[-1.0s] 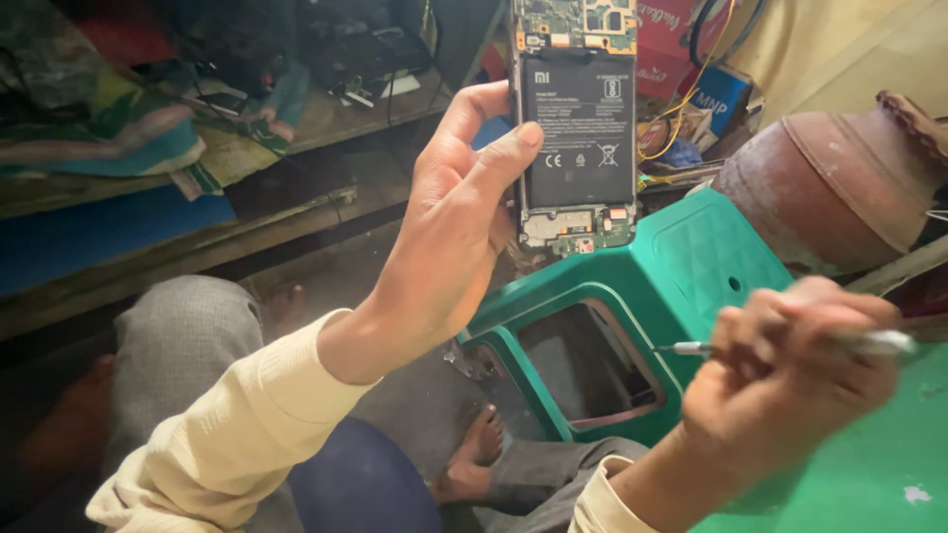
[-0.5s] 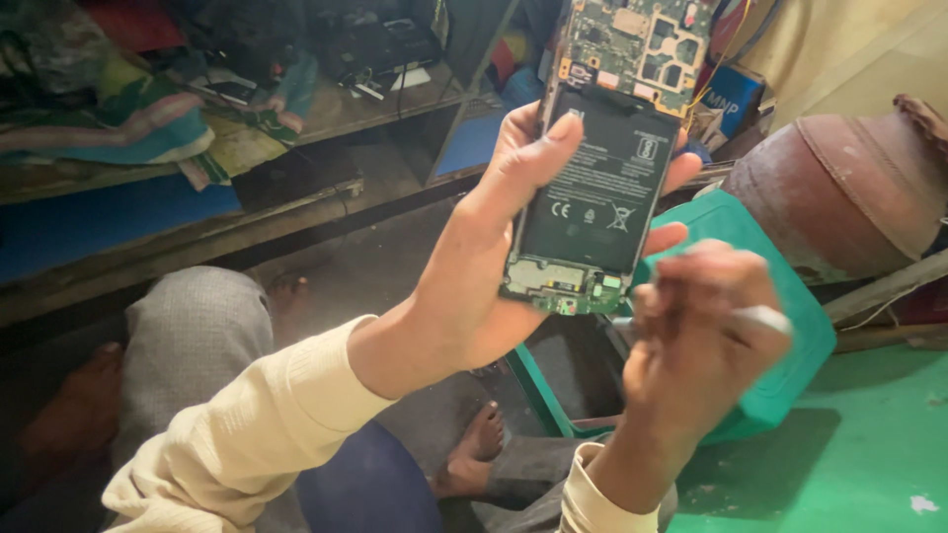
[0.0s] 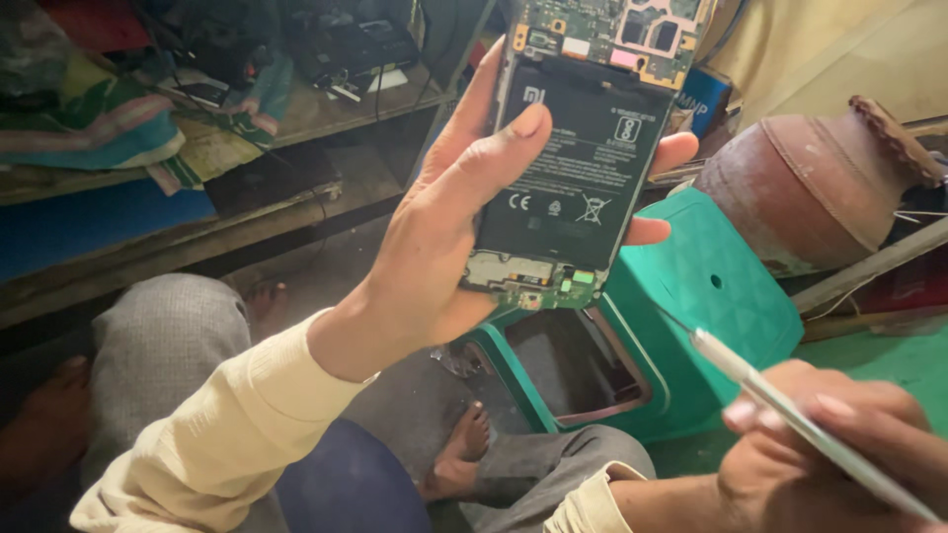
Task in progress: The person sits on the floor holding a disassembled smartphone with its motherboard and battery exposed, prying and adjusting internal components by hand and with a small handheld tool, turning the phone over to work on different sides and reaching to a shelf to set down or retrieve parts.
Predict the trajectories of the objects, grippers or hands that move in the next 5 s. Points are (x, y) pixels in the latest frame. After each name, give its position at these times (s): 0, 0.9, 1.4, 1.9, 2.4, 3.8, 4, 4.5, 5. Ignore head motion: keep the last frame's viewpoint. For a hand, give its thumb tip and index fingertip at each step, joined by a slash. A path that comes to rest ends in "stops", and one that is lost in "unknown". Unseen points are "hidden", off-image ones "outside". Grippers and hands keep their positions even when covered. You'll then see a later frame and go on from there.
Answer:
opened smartphone with exposed battery and motherboard: (582, 133) (571, 123) (584, 131) (618, 134) (627, 130) (679, 161) (696, 200) (634, 196) (707, 189)
silver precision craft knife: (800, 423) (723, 382) (710, 385) (754, 362) (772, 374) (719, 288) (739, 283) (669, 271) (695, 203)
left hand: (524, 123)/(575, 34) (531, 139)/outside (545, 157)/(551, 2) (558, 171)/(572, 7) (596, 166)/outside (611, 226)/(635, 178) (617, 251)/(644, 206) (558, 225)/(579, 164) (600, 261)/(620, 209)
right hand: (880, 475)/(837, 417) (768, 464)/(756, 385) (749, 458)/(744, 391) (839, 399)/(769, 359) (857, 409)/(802, 380) (669, 256)/(676, 228) (723, 252)/(709, 228) (649, 227)/(646, 207) (721, 236)/(705, 201)

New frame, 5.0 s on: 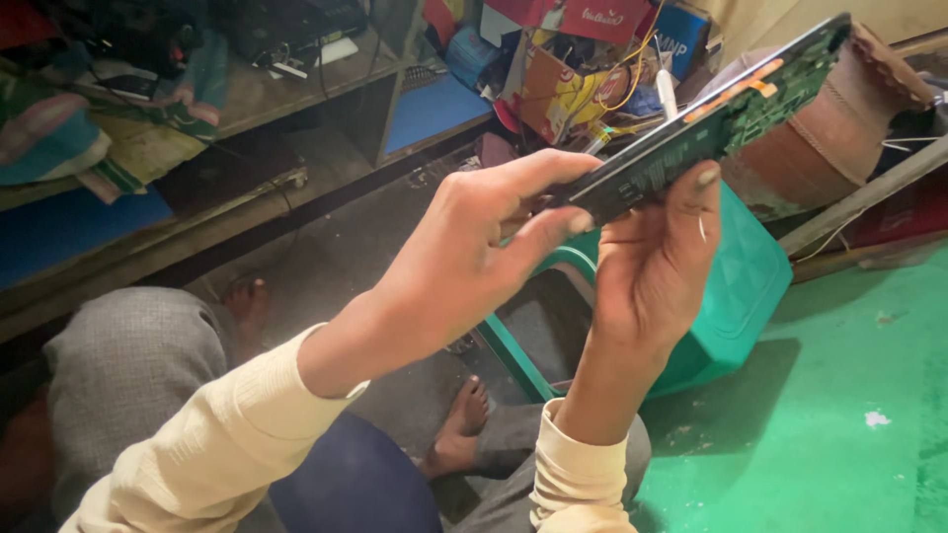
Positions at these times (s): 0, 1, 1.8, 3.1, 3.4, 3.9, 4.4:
opened smartphone with exposed battery and motherboard: (693, 130) (643, 177) (638, 218) (591, 352) (596, 330) (603, 288) (589, 263)
silver precision craft knife: (681, 148) (851, 400) (805, 369) (783, 276) (780, 353) (863, 350) (716, 338)
left hand: (584, 220)/(601, 162) (609, 212)/(631, 138) (609, 253)/(627, 198) (587, 388)/(619, 327) (596, 357)/(631, 304) (582, 299)/(604, 251) (579, 279)/(591, 242)
right hand: (711, 181)/(693, 145) (872, 443)/(869, 394) (913, 464)/(861, 370) (915, 328)/(802, 284) outside/(846, 333) (804, 375)/(778, 342) (608, 287)/(637, 240)

